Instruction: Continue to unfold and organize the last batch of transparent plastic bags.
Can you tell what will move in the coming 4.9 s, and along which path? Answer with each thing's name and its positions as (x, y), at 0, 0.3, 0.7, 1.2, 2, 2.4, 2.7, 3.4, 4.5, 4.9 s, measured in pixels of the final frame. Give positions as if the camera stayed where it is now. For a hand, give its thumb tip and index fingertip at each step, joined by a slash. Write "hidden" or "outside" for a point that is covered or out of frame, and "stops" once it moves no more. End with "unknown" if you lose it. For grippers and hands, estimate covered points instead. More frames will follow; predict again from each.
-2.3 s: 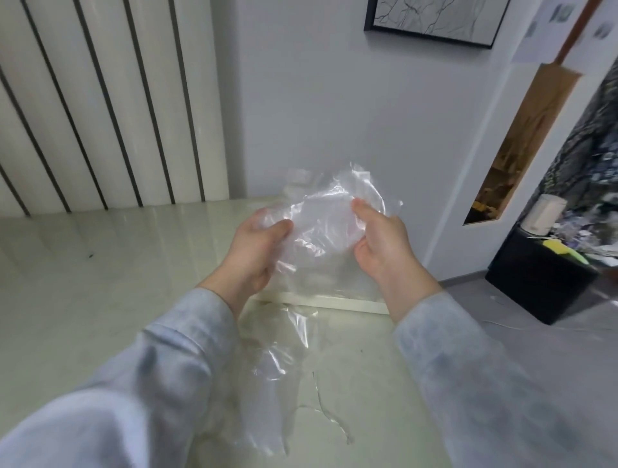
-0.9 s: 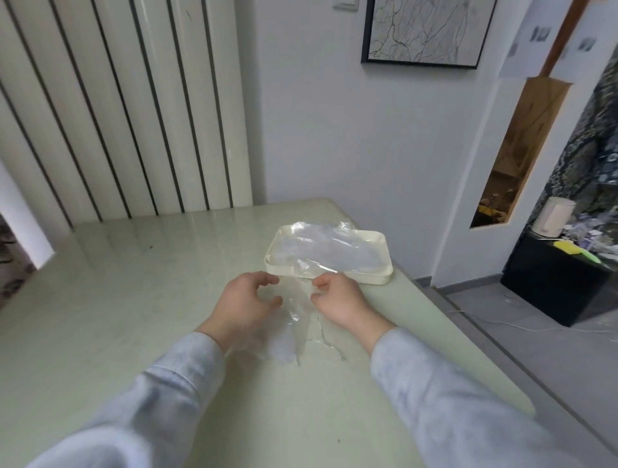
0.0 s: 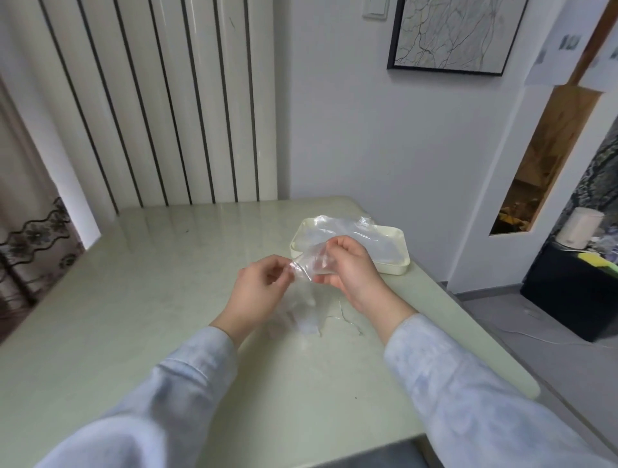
bunch of clear plastic gloves: (301, 290) (297, 297) (276, 304) (297, 303) (288, 318) (272, 312) (257, 306) (266, 303) (267, 312) (268, 318)
left hand: (289, 270)/(295, 273) (269, 274)/(275, 268) (254, 278)/(253, 265) (301, 296)/(289, 256) (270, 270)/(286, 272) (242, 269)/(262, 267) (225, 266)/(240, 262) (233, 268)/(240, 264) (244, 274)/(260, 270) (244, 272)/(256, 269)
right hand: (327, 248)/(323, 251) (330, 258)/(327, 252) (291, 313)/(290, 270) (290, 283)/(286, 244) (286, 261)/(289, 243) (296, 268)/(293, 262) (302, 295)/(302, 287) (308, 258)/(313, 249) (277, 281)/(271, 271) (275, 266)/(275, 281)

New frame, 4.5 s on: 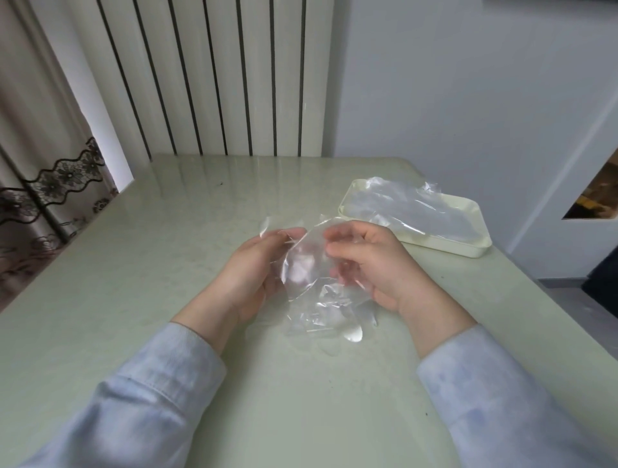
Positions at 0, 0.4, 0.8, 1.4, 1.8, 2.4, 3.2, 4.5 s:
bunch of clear plastic gloves: (314, 288) (315, 295) (314, 302) (302, 296) (307, 291) (310, 299) (298, 288) (293, 280)
left hand: (288, 238)/(308, 236) (288, 236)/(303, 234) (285, 237)/(301, 236) (300, 244)/(304, 248) (302, 239)/(326, 249) (287, 218)/(328, 248) (272, 225)/(289, 221) (264, 219)/(277, 218)
right hand: (329, 252)/(323, 238) (329, 232)/(328, 251) (310, 281)/(316, 279) (334, 230)/(330, 213) (340, 246)/(323, 227) (341, 241)/(326, 216) (349, 271)/(345, 277) (383, 214)/(383, 207)

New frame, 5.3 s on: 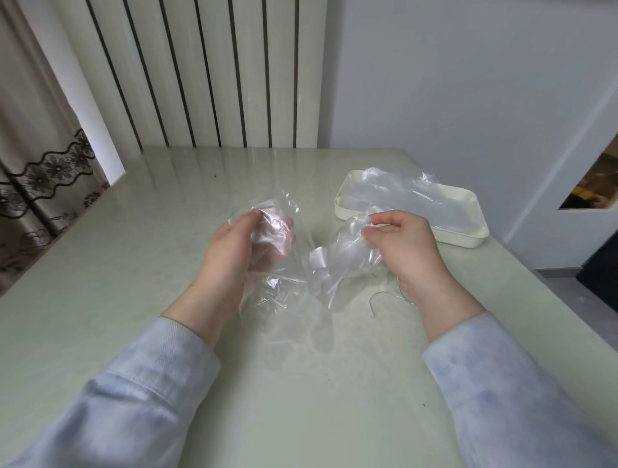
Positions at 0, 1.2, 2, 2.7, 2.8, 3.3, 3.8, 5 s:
left hand: (263, 214)/(278, 213) (266, 217)/(281, 214) (267, 217)/(281, 217) (289, 218)/(288, 224) (286, 223)/(294, 231) (250, 197)/(300, 218) (273, 215)/(287, 215) (268, 215)/(284, 216)
right hand: (364, 228)/(365, 218) (379, 226)/(374, 208) (349, 217)/(353, 223) (332, 203)/(326, 201) (326, 209)/(325, 212) (321, 217)/(320, 227) (353, 239)/(340, 237) (352, 206)/(335, 208)

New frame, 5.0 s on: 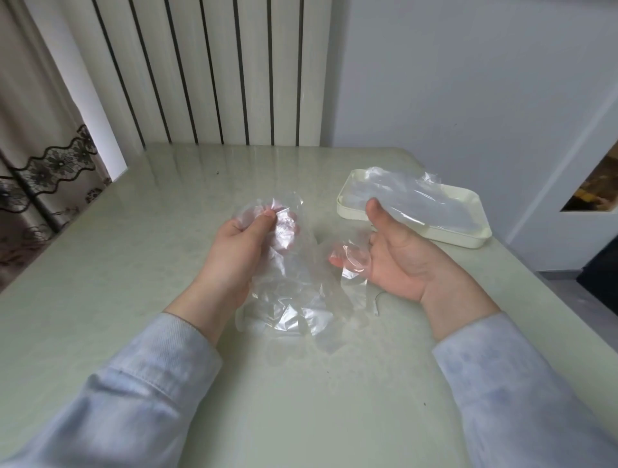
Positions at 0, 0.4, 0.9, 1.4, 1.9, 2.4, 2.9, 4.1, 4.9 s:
bunch of clear plastic gloves: (288, 278) (288, 279) (290, 281) (300, 277) (304, 281) (297, 278) stops
left hand: (271, 213)/(287, 214) (273, 214)/(289, 216) (275, 215)/(289, 218) (278, 212)/(287, 226) (255, 191)/(301, 218) (287, 214)/(277, 214) (282, 211)/(269, 226) (283, 213)/(278, 217) (285, 215)/(288, 225)
right hand: (357, 204)/(338, 207) (342, 253)/(344, 204) (364, 203)/(356, 206) (329, 212)/(329, 208) (321, 213)/(321, 217) (350, 220)/(344, 227) (364, 235)/(357, 242) (353, 231)/(350, 226) (345, 236)/(345, 246)

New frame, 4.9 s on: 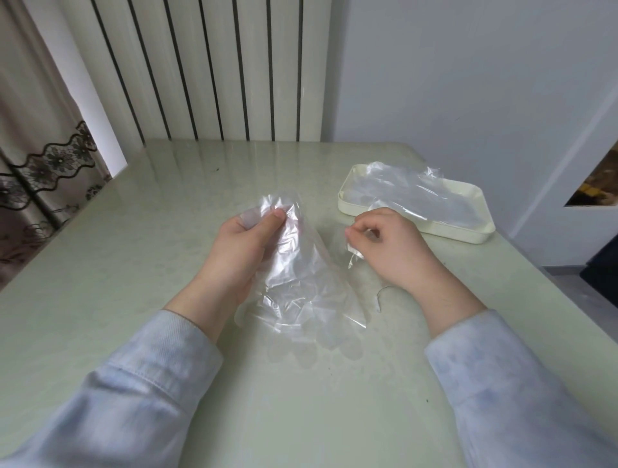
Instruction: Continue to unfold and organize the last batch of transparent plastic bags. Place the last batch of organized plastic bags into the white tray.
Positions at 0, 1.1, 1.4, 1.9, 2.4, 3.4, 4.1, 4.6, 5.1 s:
bunch of clear plastic gloves: (296, 277) (300, 276) (315, 272) (306, 284) (304, 283) (267, 274) (330, 209) (382, 160) (416, 164)
left hand: (286, 211)/(288, 220) (288, 216)/(278, 240) (293, 206)/(299, 221) (287, 218)/(304, 229) (292, 224)/(299, 218) (254, 214)/(271, 204) (323, 193)/(326, 184) (360, 177)/(366, 187) (394, 150)/(403, 153)
right hand: (346, 232)/(347, 242) (362, 202)/(351, 203) (355, 169)/(330, 183) (306, 223)/(313, 226) (294, 216)/(312, 220) (269, 243)/(284, 187) (339, 165)/(329, 164) (400, 119)/(399, 116) (442, 132)/(435, 131)

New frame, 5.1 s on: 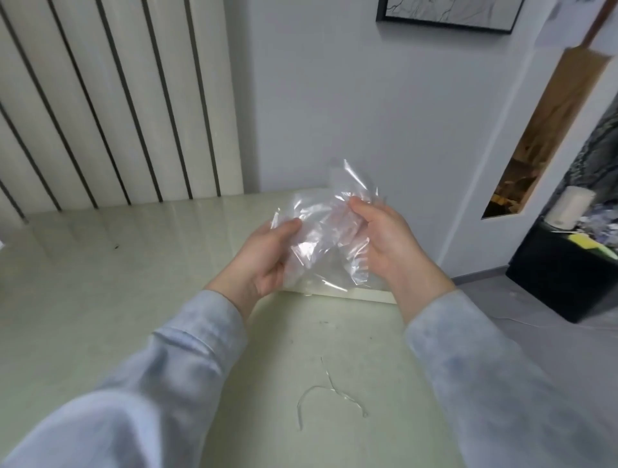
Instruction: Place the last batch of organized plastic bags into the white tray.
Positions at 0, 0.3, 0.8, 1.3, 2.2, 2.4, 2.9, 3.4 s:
stack of clear plastic gloves: (336, 264) (336, 264) (336, 264) (336, 264) (276, 265) (278, 261) (273, 253) (271, 254)
bunch of clear plastic gloves: (326, 234) (336, 242) (337, 255) (334, 259) (271, 262) (274, 259) (270, 252) (268, 253)
white rectangular tray: (338, 276) (338, 276) (338, 276) (345, 273) (274, 273) (273, 273) (270, 265) (270, 266)
left hand: (300, 224)/(312, 224) (314, 221)/(314, 216) (309, 226)/(299, 205) (267, 256)/(275, 236) (205, 272)/(213, 261) (270, 286)/(260, 266) (241, 266)/(244, 277) (246, 278)/(222, 274)
right hand: (345, 202)/(339, 200) (363, 225)/(361, 219) (364, 252)/(366, 245) (408, 260)/(398, 256) (345, 266)/(339, 258) (326, 263)/(321, 248) (301, 269)/(313, 295) (312, 272)/(323, 265)

